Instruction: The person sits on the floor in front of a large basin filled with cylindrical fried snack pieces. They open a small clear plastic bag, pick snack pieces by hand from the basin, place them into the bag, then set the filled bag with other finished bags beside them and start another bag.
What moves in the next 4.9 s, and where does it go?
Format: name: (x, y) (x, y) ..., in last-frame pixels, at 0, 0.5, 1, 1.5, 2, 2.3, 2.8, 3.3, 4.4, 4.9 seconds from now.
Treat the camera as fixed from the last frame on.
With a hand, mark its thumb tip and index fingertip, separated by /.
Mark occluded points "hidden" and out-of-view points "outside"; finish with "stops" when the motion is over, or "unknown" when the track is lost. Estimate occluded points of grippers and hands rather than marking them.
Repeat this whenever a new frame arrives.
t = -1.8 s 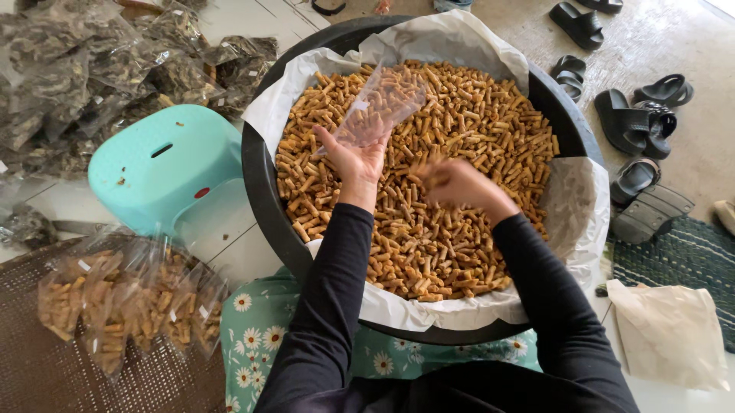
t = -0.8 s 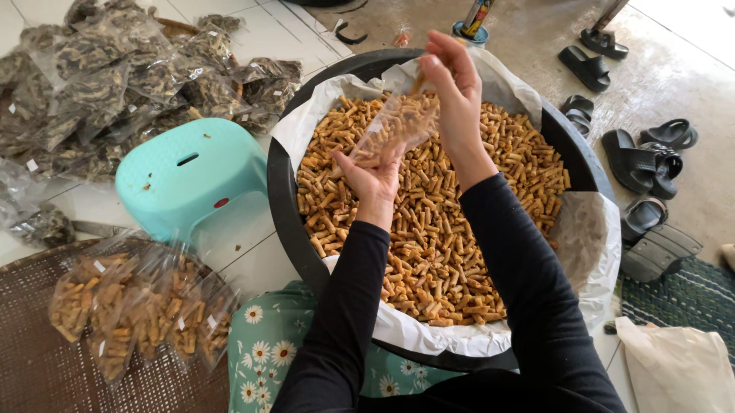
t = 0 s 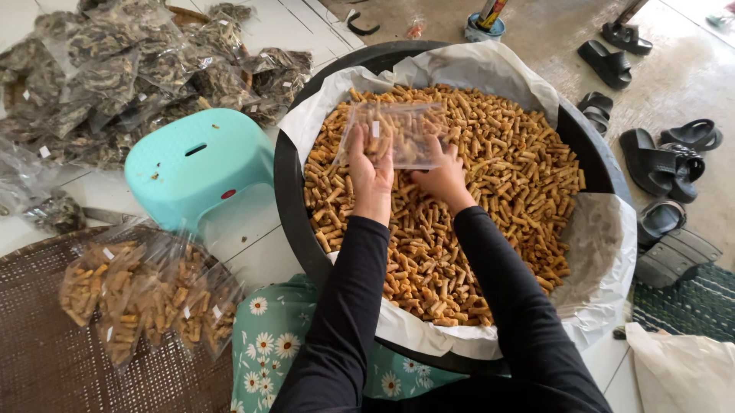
small clear plastic bag: (393, 133) (385, 127) (391, 126) (390, 125) (399, 123) (393, 126) (137, 263) (107, 303) (106, 319) (106, 319)
left hand: (353, 128)/(359, 125) (343, 139)/(350, 122) (351, 138)/(359, 120) (363, 130)/(371, 127) (358, 131)/(367, 118) (368, 129)/(377, 120) (132, 263)/(125, 246) (61, 321)/(71, 311) (366, 298)/(351, 286) (361, 302)/(350, 290)
right hand: (409, 172)/(420, 129) (466, 122)/(464, 113) (430, 98)/(414, 88) (398, 163)/(400, 150) (457, 124)/(456, 121) (428, 106)/(425, 96) (450, 194)/(450, 188) (450, 206)/(448, 195) outside outside

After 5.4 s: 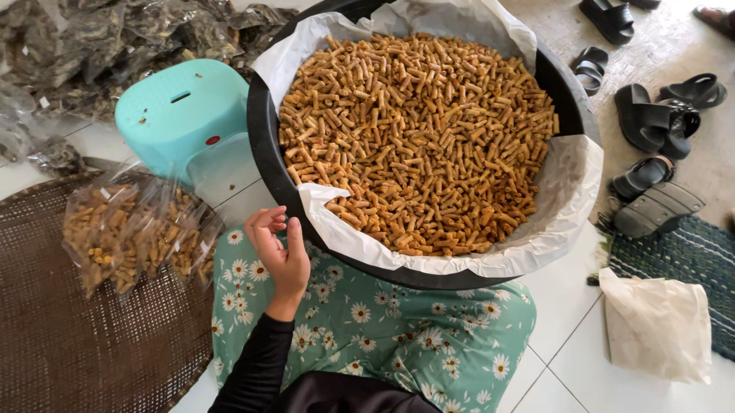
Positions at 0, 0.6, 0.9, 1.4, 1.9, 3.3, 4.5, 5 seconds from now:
small clear plastic bag: hidden hidden hidden hidden hidden (416, 63) (382, 69) (395, 71)
stack of empty clear plastic bags: hidden hidden (424, 329) (337, 300) (339, 309) (357, 291) stops
left hand: (294, 219)/(283, 209) (348, 273)/(345, 263) (349, 304)/(352, 306) (290, 298)/(282, 280) (395, 343)/(396, 318) (437, 109)/(418, 88) (318, 55)/(336, 57) (337, 70)/(364, 70)
right hand: (582, 381)/(586, 379) (584, 402)/(589, 397) (397, 354)/(398, 348) (317, 349)/(325, 319) (427, 285)/(430, 275) (438, 133)/(426, 120) (422, 78)/(448, 49) (387, 70)/(417, 45)

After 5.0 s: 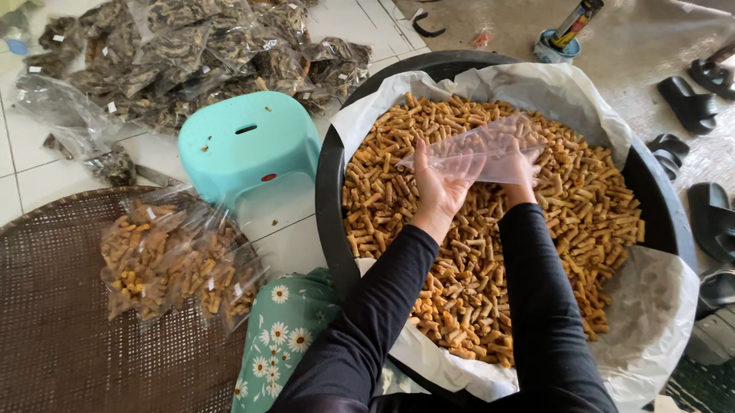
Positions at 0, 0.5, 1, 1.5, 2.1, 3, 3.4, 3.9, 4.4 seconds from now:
small clear plastic bag: (480, 151) (469, 146) (476, 144) (474, 141) (478, 150) (475, 141) (472, 136) (456, 160) (400, 169)
handful of fried snack sticks: hidden (512, 166) (589, 103) (546, 105) hidden hidden hidden hidden hidden
handful of fried snack sticks: hidden hidden hidden hidden hidden (579, 121) (559, 77) hidden hidden
left hand: (420, 141)/(444, 140) (413, 147)/(434, 142) (410, 149)/(434, 143) (406, 153)/(437, 139) (406, 146)/(450, 138) (398, 151)/(439, 134) (398, 152)/(448, 133) (403, 144)/(433, 136) (358, 136)/(375, 139)
right hand: (472, 148)/(508, 126) (488, 167)/(505, 147) (588, 102)/(603, 85) (544, 85)/(569, 66) (459, 209)/(487, 172) (569, 124)/(586, 115) (537, 87)/(551, 82) (549, 153)/(546, 152) (483, 248)/(488, 218)

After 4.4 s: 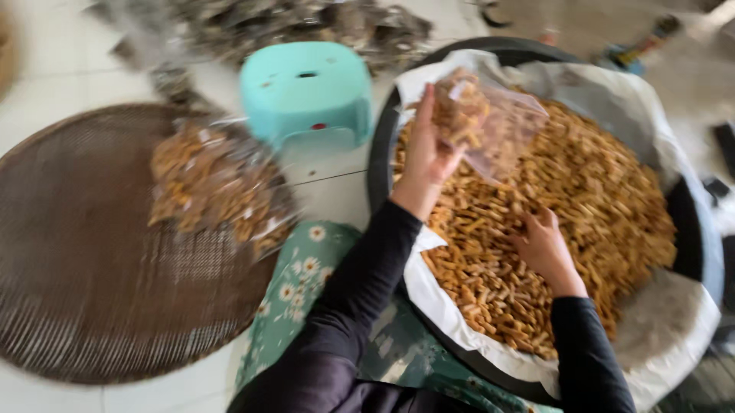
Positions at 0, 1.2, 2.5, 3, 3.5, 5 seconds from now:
small clear plastic bag: (482, 120) (252, 236) (265, 238) stops
small clear plastic bag: hidden hidden (328, 296) (337, 298) (329, 249) (525, 182)
left hand: (429, 95)/(444, 101) (251, 247)/(232, 253) (308, 284)/(315, 278) (293, 249)/(279, 230) (317, 252)/(320, 245) (580, 205)/(554, 195)
right hand: (512, 236)/(523, 210) (509, 239)/(521, 212) (508, 240)/(520, 211) (508, 240)/(521, 215) (507, 239)/(521, 215) (548, 212)/(545, 202)

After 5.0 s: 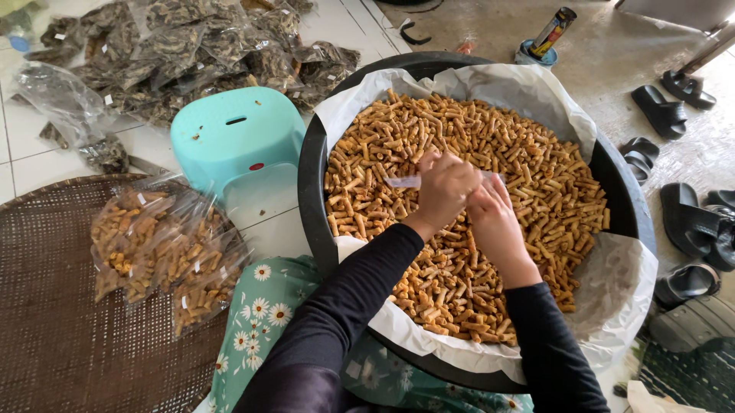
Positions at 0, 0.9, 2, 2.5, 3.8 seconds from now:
small clear plastic bag: (442, 180) (465, 161) (450, 146) (452, 144) (427, 132)
left hand: (496, 191)/(473, 186) (459, 158)/(457, 141) (389, 128)/(414, 126) (391, 134)/(416, 132) (381, 142)/(410, 133)
right hand: (473, 204)/(468, 195) (464, 215)/(460, 188) (412, 207)/(431, 165) (419, 239)/(425, 197) (450, 104)/(450, 79)

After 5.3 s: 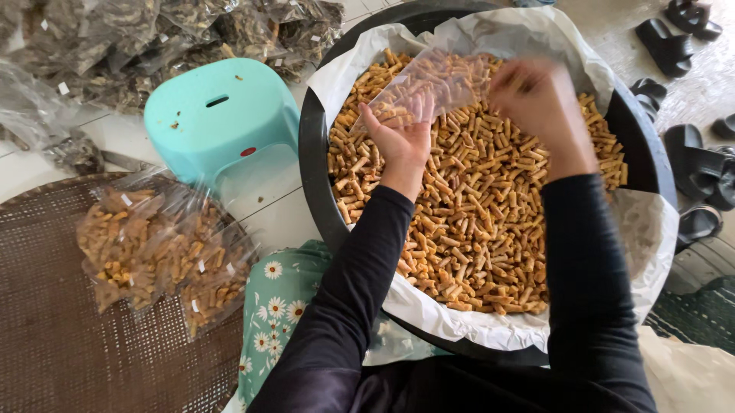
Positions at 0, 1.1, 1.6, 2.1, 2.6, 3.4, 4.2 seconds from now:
small clear plastic bag: (425, 89) (435, 99) (431, 101) (440, 90) (145, 290) (216, 291) (216, 294)
left hand: (360, 105)/(390, 88) (390, 83)/(399, 84) (388, 93)/(397, 100) (386, 89)/(395, 89) (133, 309)/(135, 292) (191, 311)/(189, 306) (383, 325)/(382, 314)
right hand: (489, 96)/(487, 91) (500, 183)/(505, 163) (483, 195)/(481, 193) (500, 79)/(510, 62) (448, 192)/(448, 173) (442, 204)/(440, 185) (441, 207)/(437, 187)

